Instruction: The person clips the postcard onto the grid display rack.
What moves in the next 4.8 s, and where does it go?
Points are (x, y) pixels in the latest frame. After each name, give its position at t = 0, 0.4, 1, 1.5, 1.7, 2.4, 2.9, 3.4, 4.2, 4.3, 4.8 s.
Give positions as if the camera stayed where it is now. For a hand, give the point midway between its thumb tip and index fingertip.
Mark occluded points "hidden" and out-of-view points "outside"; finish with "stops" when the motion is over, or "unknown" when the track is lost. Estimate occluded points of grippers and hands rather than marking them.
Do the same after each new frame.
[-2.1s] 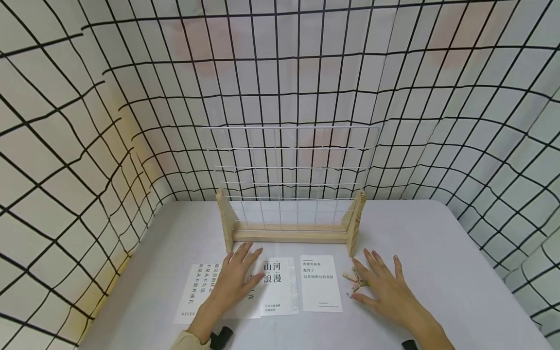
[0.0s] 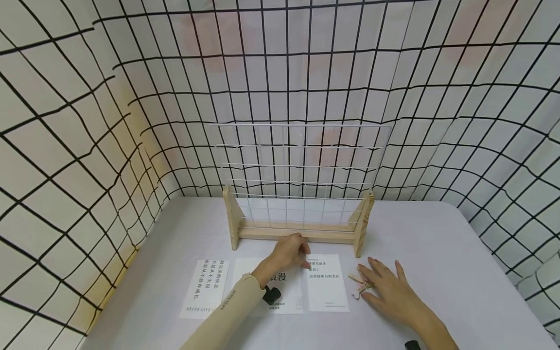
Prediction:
white postcard with three lines of small text: (327, 282) (327, 282) (327, 280) (324, 274) (320, 265) (278, 213) (261, 176) (254, 173) (256, 170) stops
wooden clip with white decoration: (360, 291) (360, 291) (360, 291) (360, 291) (360, 291) (357, 297) (343, 273) (327, 247) (278, 155) (274, 150) (267, 143)
left hand: (313, 261) (313, 260) (315, 250) (311, 244) (307, 239) (263, 191) (243, 156) (236, 151) (238, 146) stops
right hand: (362, 279) (357, 277) (356, 288) (360, 301) (360, 302) (357, 301) (352, 294) (331, 246) (283, 153) (280, 146) (273, 139)

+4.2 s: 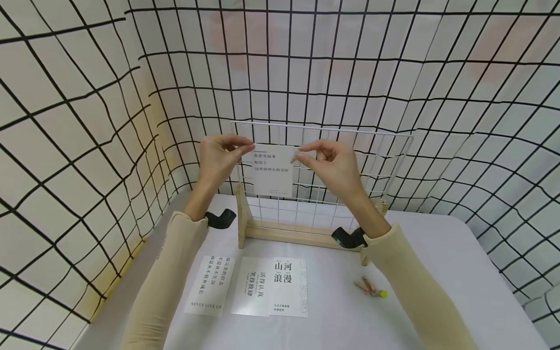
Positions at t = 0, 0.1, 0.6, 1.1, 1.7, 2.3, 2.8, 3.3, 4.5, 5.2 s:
wooden clip with white decoration: (296, 157) (293, 151) (286, 144) (282, 144) stops
left hand: (256, 144) (257, 144) (258, 143) (258, 143) (258, 141) (258, 142) (255, 143) (262, 175) (279, 256) (280, 262)
right hand: (302, 155) (299, 148) (292, 140) (288, 139) (288, 139) (287, 140) (294, 143) (319, 183) (366, 286) (365, 283)

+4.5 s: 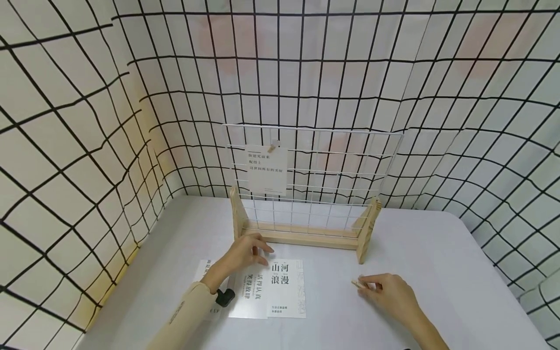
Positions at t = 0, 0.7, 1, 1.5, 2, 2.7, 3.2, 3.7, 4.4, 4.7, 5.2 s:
postcard with large 山河浪漫 lettering: (286, 288) (286, 288) (287, 286) (288, 288) (292, 285) (292, 284) (296, 276) (296, 261) (300, 227) (306, 214) (321, 195)
wooden clip with pink decoration: (358, 285) (357, 284) (357, 283) (357, 283) (357, 283) (353, 276) (349, 267) (349, 256) (352, 246) stops
left hand: (275, 258) (276, 263) (276, 262) (277, 261) (278, 257) (279, 256) (279, 249) (278, 235) (281, 203) (286, 190) (300, 171)
right hand: (362, 284) (361, 282) (358, 282) (357, 284) (358, 284) (353, 274) (348, 267) (349, 257) (355, 246) stops

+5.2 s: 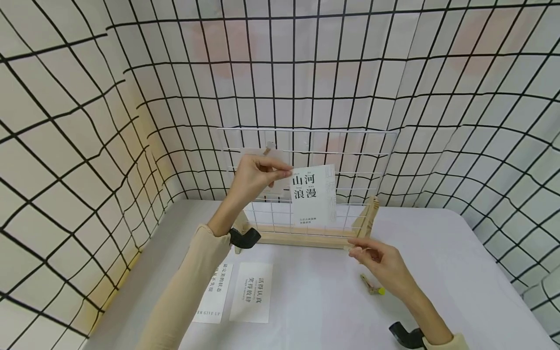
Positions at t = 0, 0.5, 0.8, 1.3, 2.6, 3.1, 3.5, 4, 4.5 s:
postcard with large 山河浪漫 lettering: (313, 194) (321, 184) (323, 179) (324, 177) stops
wooden clip with pink decoration: (350, 247) (349, 248) (349, 245) (349, 221) (349, 150) (345, 150) stops
left hand: (295, 172) (306, 161) (308, 156) (310, 152) stops
right hand: (354, 247) (355, 249) (354, 247) (357, 226) (356, 149) (353, 148) (350, 147) stops

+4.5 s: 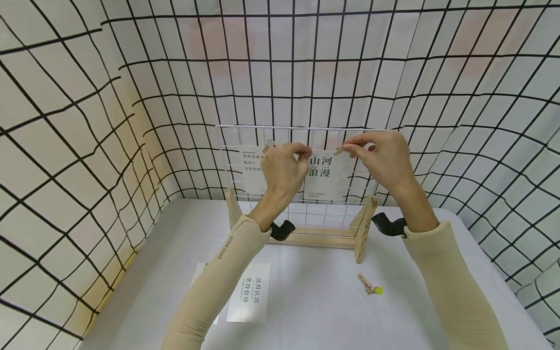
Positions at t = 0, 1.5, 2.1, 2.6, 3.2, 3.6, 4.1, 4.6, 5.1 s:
small wooden clip: (363, 280) (363, 280) (363, 280) (363, 280) (361, 281) (361, 281) (359, 284) (359, 276) (355, 264)
left hand: (312, 150) (310, 153) (282, 203) (251, 252) (244, 267) (245, 270) (244, 270) (245, 267) (246, 260)
right hand: (348, 145) (352, 146) (360, 209) (366, 266) (367, 285) (367, 286) (366, 285) (363, 277) (360, 265)

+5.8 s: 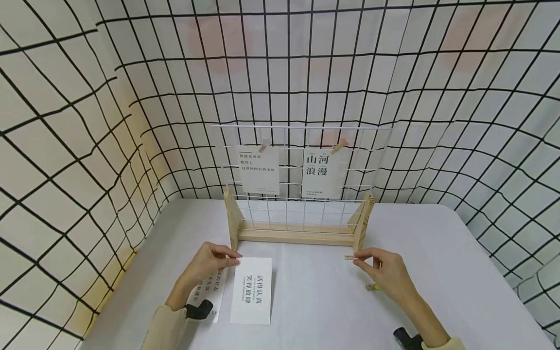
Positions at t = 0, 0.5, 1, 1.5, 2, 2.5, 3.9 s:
white postcard with two bold text lines: (252, 290) (264, 275) (269, 244) (270, 222) (269, 217) (268, 213) (267, 211)
small wooden clip: (351, 258) (351, 259) (351, 259) (339, 248) (306, 221) (279, 199) (270, 196)
left hand: (244, 259) (245, 251) (243, 237) (247, 231) (248, 227) (248, 224) (248, 221)
right hand: (358, 259) (357, 260) (356, 260) (343, 248) (313, 220) (286, 200) (275, 194)

